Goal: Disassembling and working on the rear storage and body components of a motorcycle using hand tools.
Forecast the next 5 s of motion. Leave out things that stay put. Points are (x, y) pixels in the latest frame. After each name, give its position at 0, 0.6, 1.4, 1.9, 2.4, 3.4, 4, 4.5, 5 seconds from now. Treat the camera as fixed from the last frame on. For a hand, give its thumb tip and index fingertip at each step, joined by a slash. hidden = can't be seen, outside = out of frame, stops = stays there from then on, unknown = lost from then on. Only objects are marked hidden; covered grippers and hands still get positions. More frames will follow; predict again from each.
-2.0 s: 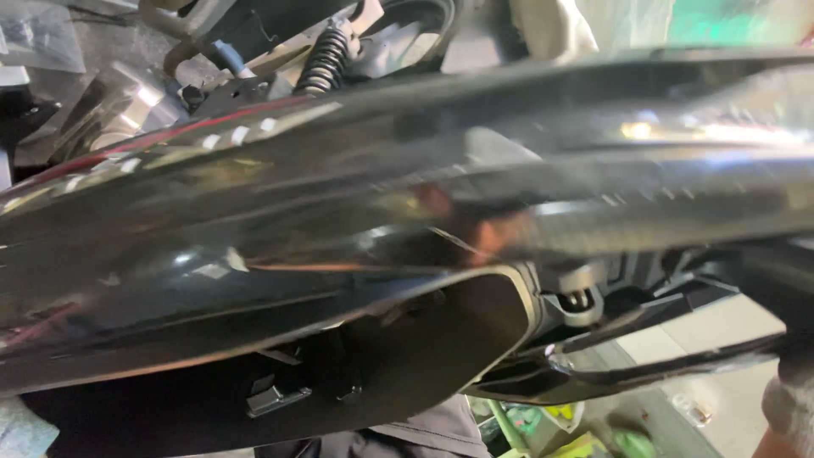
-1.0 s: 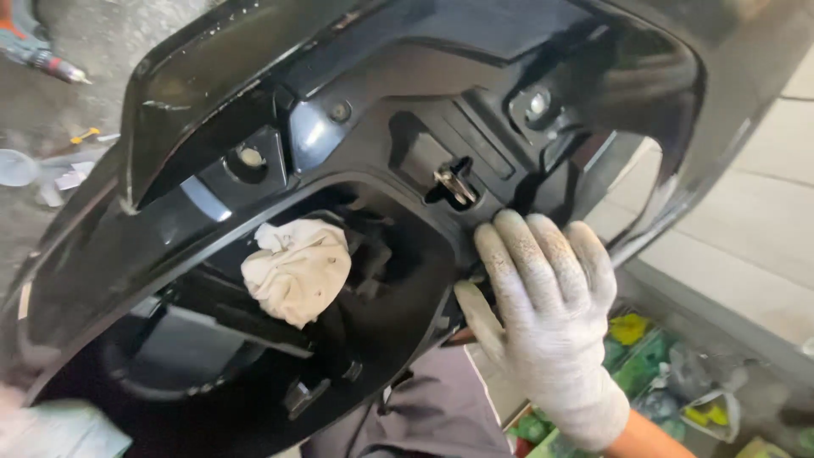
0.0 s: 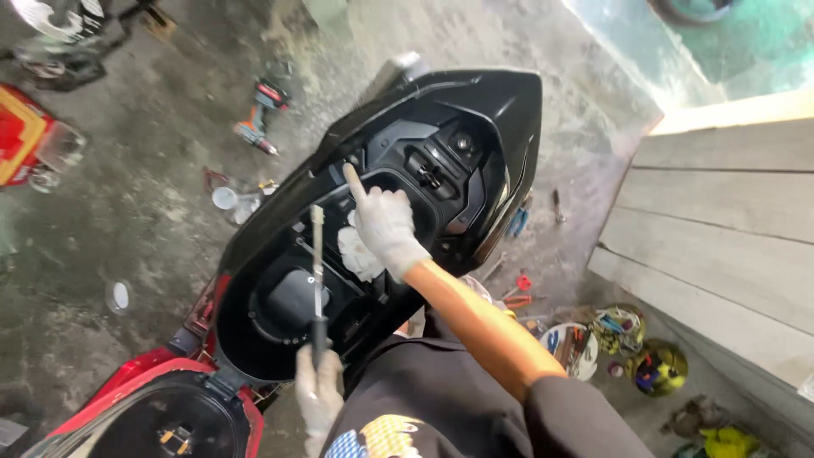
T-handle socket wrench: (318, 312) (276, 371) (325, 353) (414, 331) (427, 330) (459, 196) (510, 159) (403, 255) (391, 437)
left hand: (330, 354)/(327, 342) (300, 414)/(301, 401) (350, 396)/(346, 396) (406, 361)/(398, 333) (412, 351)/(422, 318) (470, 193)/(450, 193) (543, 160)/(502, 152) (359, 278)/(383, 256) (370, 439)/(404, 428)
right hand: (365, 209)/(351, 162) (375, 180)/(421, 144) (411, 279)/(456, 243) (417, 318)/(440, 275) (421, 314)/(422, 302) (451, 314)/(447, 306) (478, 282)/(476, 274) (466, 284)/(442, 279) (504, 322)/(486, 334)

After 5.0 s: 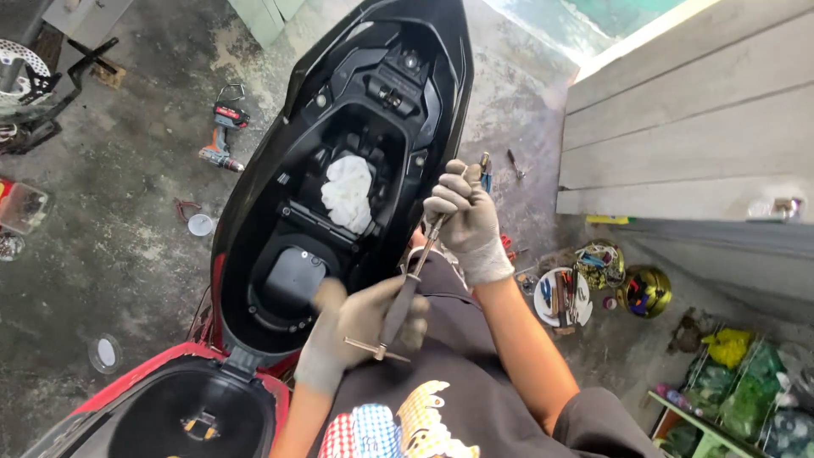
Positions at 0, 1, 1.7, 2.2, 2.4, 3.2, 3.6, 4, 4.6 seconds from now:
T-handle socket wrench: (408, 285) (291, 300) (380, 309) (435, 364) (449, 390) outside (466, 438) (440, 384) (311, 319)
left hand: (390, 283)/(418, 278) (283, 252)/(296, 260) (382, 305)/(393, 324) (450, 350)/(455, 371) (470, 373)/(476, 395) outside (485, 430)/(489, 451) (450, 348)/(455, 371) (285, 320)/(306, 333)
right hand: (477, 161)/(464, 171) (412, 135)/(409, 132) (405, 234)/(388, 229) (481, 277)/(463, 269) (483, 306)/(466, 301) (542, 389)/(520, 381) (530, 349)/(509, 347) (472, 269)/(456, 273) (289, 220)/(286, 236)

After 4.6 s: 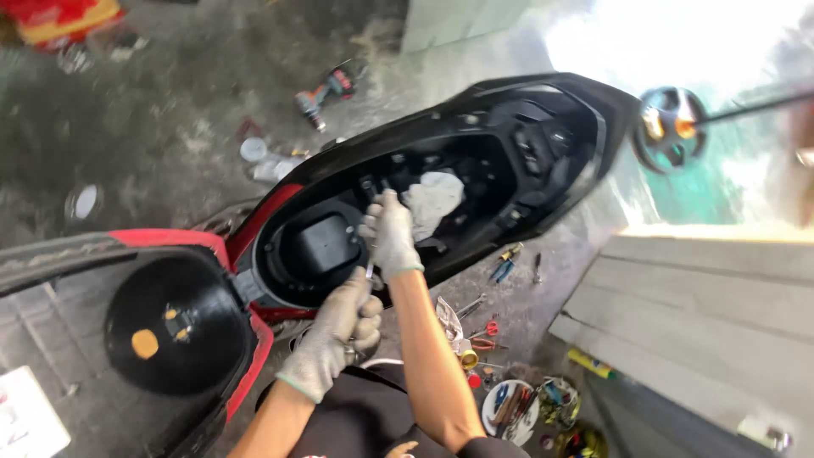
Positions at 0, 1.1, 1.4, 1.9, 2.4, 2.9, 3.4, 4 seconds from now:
T-handle socket wrench: (365, 286) (377, 280) (400, 286) (375, 272) (370, 204) (343, 255) hidden hidden
left hand: (358, 272)/(367, 295) (375, 275)/(384, 289) (408, 281)/(409, 294) (412, 263)/(408, 273) (401, 198)/(402, 182) (342, 258)/(338, 254) (323, 262)/(317, 259) (376, 303)/(379, 290)
right hand: (390, 193)/(379, 204) (404, 208)/(391, 217) (428, 221)/(418, 232) (568, 214)/(538, 226) (399, 220)/(389, 238) outside outside (425, 392)/(426, 393)

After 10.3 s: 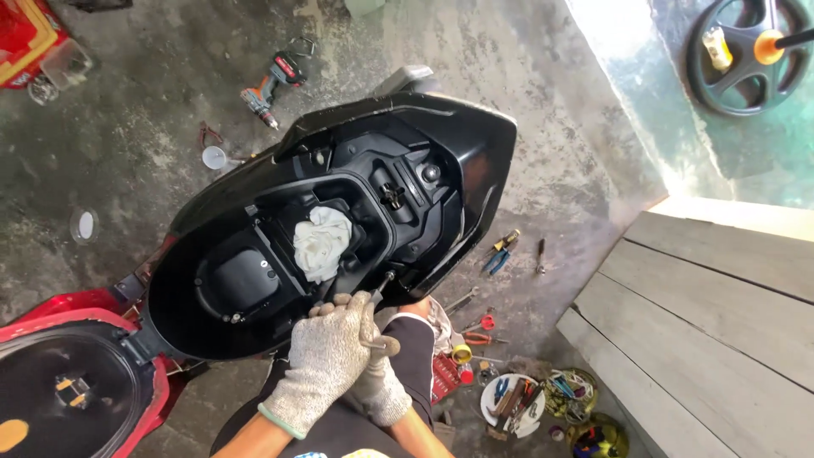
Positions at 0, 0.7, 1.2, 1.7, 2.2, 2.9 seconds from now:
T-handle socket wrench: (369, 309) (372, 305) (362, 305) (375, 319) (383, 294) hidden
left hand: (375, 321)/(364, 304) (377, 325)/(367, 287) (373, 343)/(361, 302) (388, 337)/(353, 303) (371, 310)/(354, 305) (384, 330)/(355, 318)
right hand: (396, 346)/(338, 301) (386, 351)/(353, 332) (374, 353)/(386, 299) (368, 284)/(370, 280) (373, 281)/(377, 276) (388, 267)/(383, 261)

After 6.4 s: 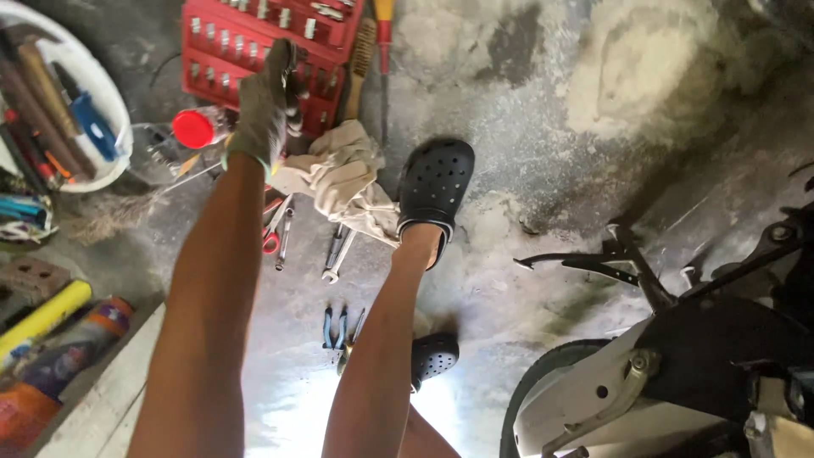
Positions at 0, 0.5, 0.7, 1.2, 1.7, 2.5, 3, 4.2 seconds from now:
left hand: (283, 42)/(309, 66) (310, 14)/(317, 45) (305, 14)/(307, 51) (278, 371)/(283, 339) unknown

